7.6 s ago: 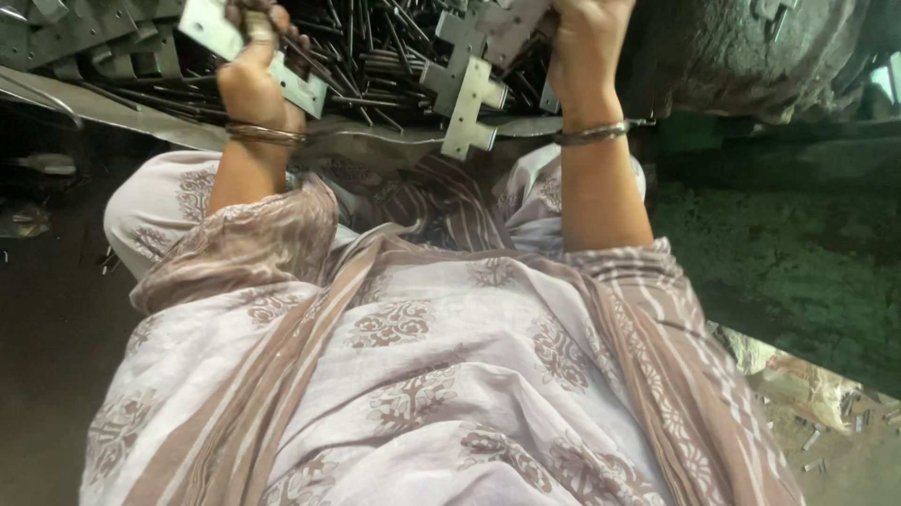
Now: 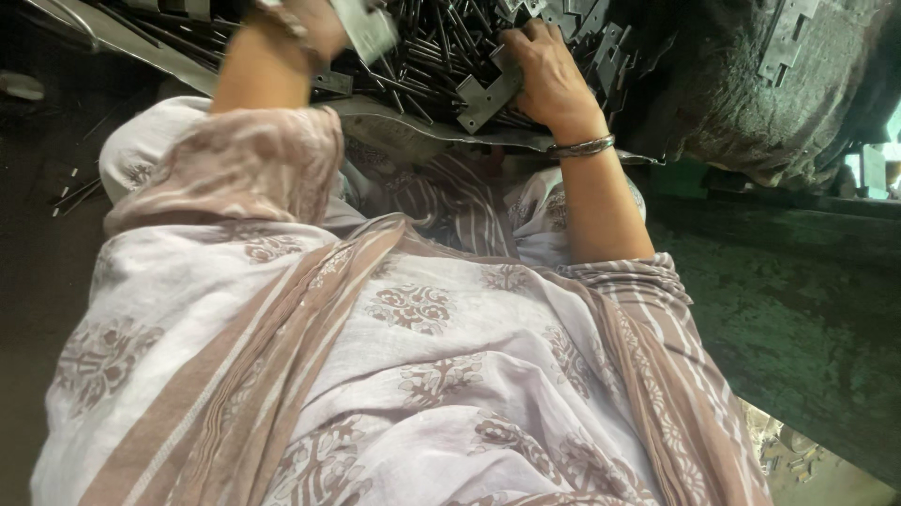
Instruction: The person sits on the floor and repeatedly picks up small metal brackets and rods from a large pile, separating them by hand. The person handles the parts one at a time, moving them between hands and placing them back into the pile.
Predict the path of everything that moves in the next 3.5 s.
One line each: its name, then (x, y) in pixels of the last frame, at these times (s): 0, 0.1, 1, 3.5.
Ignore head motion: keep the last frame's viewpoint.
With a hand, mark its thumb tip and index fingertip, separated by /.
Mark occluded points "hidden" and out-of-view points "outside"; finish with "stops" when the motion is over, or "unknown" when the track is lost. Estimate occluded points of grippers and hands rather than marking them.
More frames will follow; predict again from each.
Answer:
metal hinge leaf: (490, 93) (491, 94) (552, 51) hidden
right hand: (527, 89)/(505, 35) (529, 93)/(514, 36) (562, 47)/(577, 15) (634, 47)/(614, 38)

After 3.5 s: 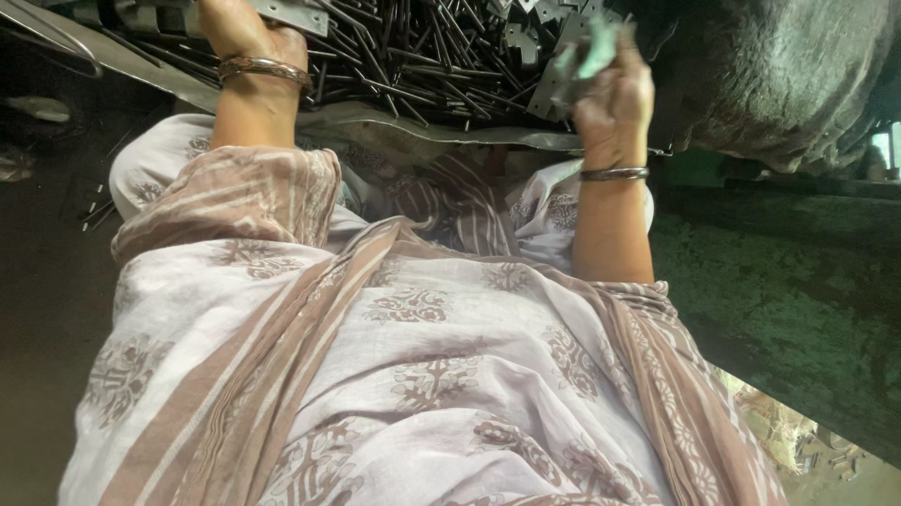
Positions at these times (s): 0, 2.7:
right hand: (632, 34)/(610, 26) (576, 30)/(602, 8)

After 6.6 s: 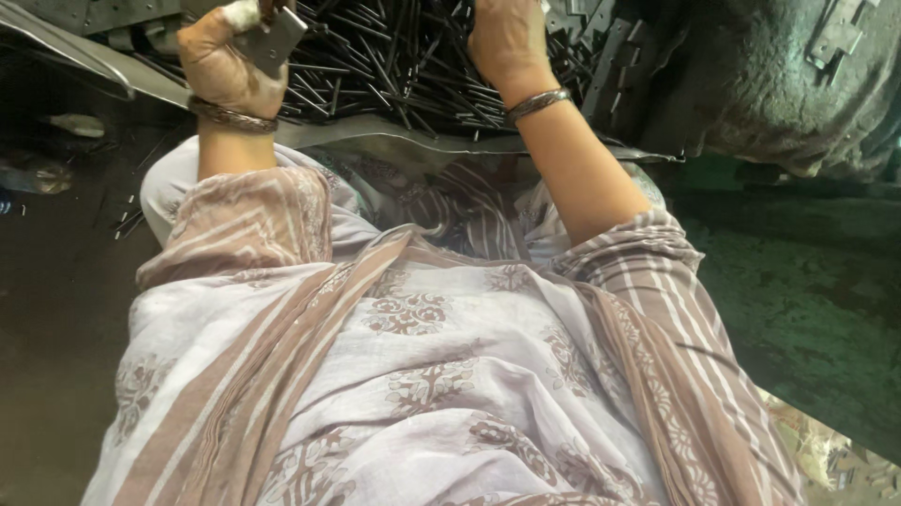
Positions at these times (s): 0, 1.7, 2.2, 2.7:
metal hinge leaf: hidden (326, 17) (268, 50) (396, 18)
metal hinge leaf: hidden hidden (503, 5) (571, 16)
left hand: (233, 4)/(229, 1) (371, 90)/(345, 60) (272, 11)/(247, 1) (371, 22)/(372, 20)

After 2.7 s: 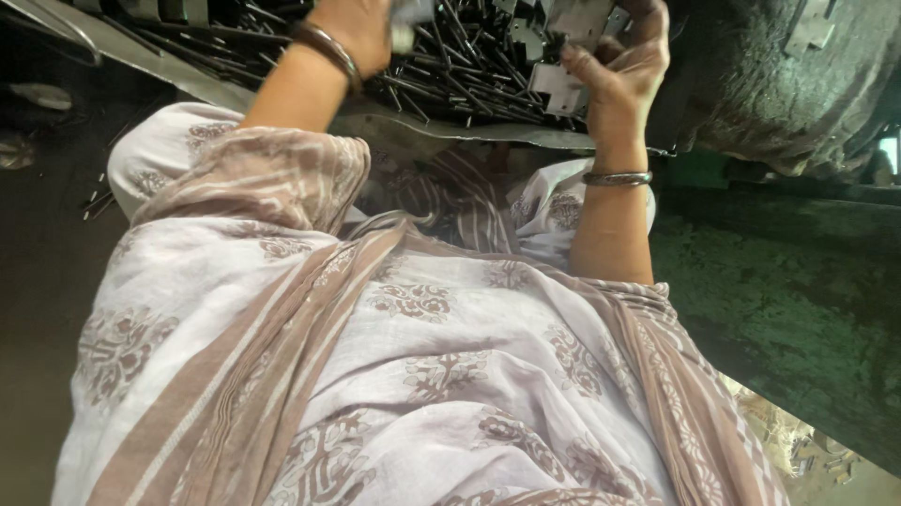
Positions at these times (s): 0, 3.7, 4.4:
metal hinge leaf: hidden (298, 15) (419, 91)
metal hinge leaf: hidden (532, 37) (463, 91)
left hand: (387, 14)/(388, 12) outside (406, 51)/(449, 52)
right hand: (568, 54)/(615, 5) (529, 74)/(532, 39) (486, 89)/(478, 90)

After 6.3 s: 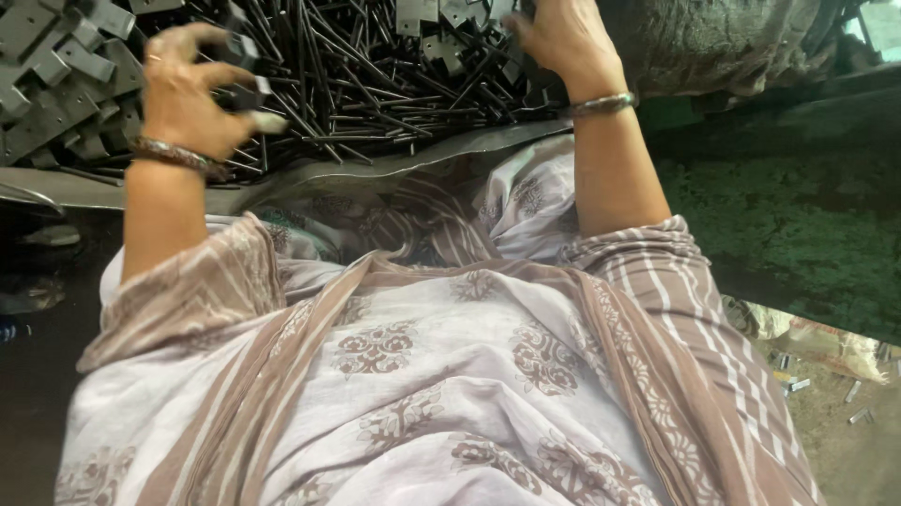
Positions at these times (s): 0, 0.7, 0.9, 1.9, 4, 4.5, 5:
metal hinge leaf: (239, 63) (296, 92) (313, 122) hidden hidden hidden hidden
metal hinge leaf: hidden hidden (555, 31) (536, 32) hidden hidden hidden
metal hinge leaf: hidden hidden hidden (385, 79) (385, 79) (368, 66) (465, 44)
left hand: (274, 128)/(245, 92) (298, 110)/(283, 92) (314, 127)/(320, 108) unknown
right hand: (509, 19)/(520, 2) (552, 54)/(544, 23) (561, 44)/(556, 12) outside unknown

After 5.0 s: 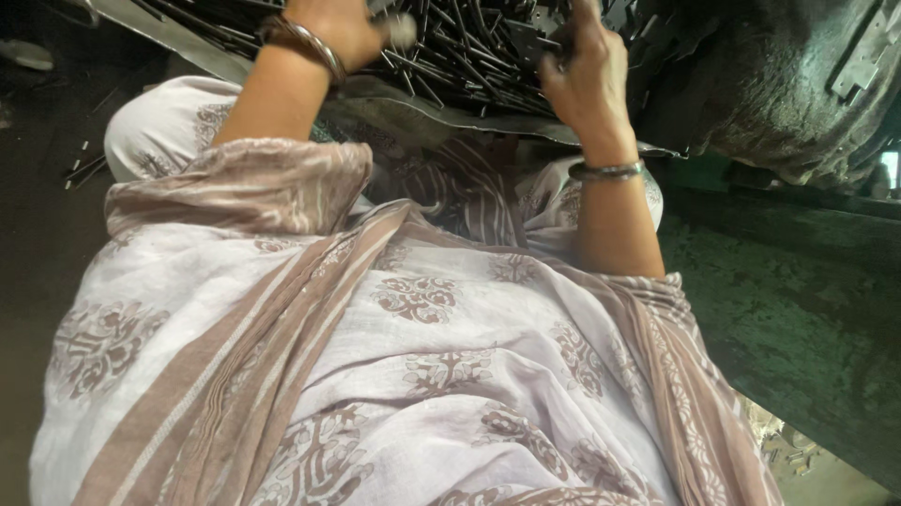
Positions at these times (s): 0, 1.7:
metal hinge leaf: (560, 39) (569, 0)
left hand: (389, 43)/(371, 14) outside
right hand: (549, 53)/outside (581, 41)/(579, 4)

